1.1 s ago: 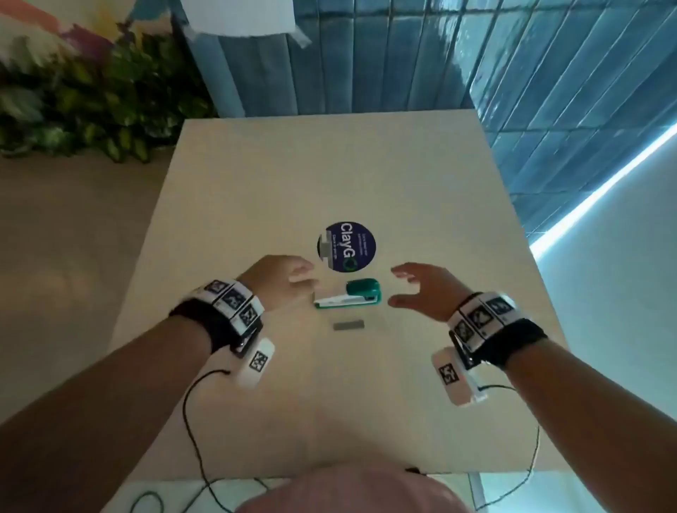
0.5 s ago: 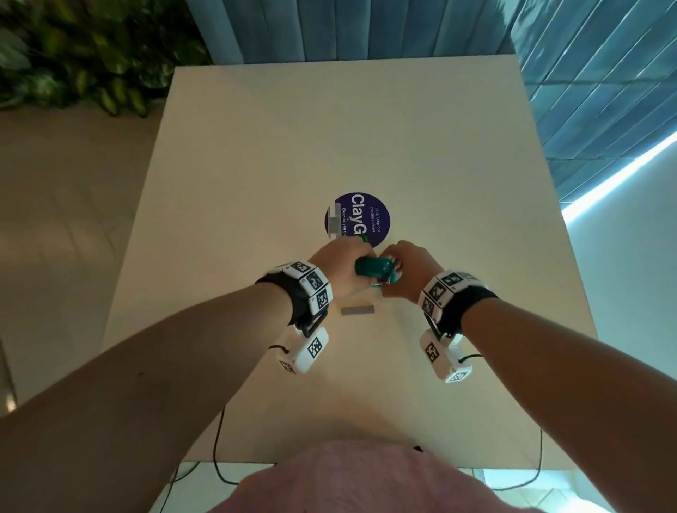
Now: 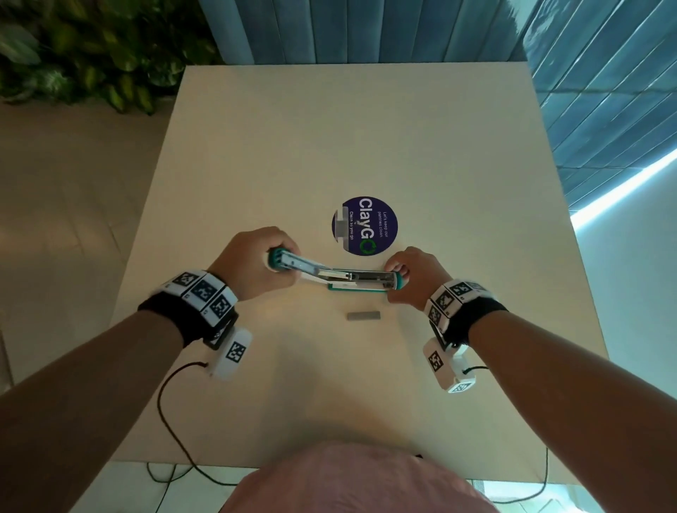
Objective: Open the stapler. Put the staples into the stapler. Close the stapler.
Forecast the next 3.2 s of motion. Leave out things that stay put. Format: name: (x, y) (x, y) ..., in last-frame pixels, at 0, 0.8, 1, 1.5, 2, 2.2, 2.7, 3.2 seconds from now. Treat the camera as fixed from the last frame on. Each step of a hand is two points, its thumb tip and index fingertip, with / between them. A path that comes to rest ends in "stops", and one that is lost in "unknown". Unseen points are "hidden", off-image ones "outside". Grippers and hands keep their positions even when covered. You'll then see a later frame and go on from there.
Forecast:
green and white stapler: (341, 275) (338, 280) (337, 281) (335, 280) (334, 280) (333, 281) (336, 278) (381, 278)
strip of metal staples: (363, 315) (360, 316) (363, 317) (376, 276) (376, 277) (377, 278) (376, 279) hidden
left hand: (296, 277)/(298, 260) (293, 291)/(298, 277) (293, 291)/(298, 277) (293, 292)/(299, 277) (292, 291)/(299, 277) (291, 292)/(297, 275) (268, 283)/(272, 262) (382, 286)/(389, 264)
right hand: (388, 298)/(386, 275) (361, 327)/(351, 310) (361, 318)/(354, 313) (370, 279)/(369, 276) (374, 273)/(366, 282) (373, 288)/(366, 264) (388, 299)/(388, 273) (390, 296)/(389, 276)

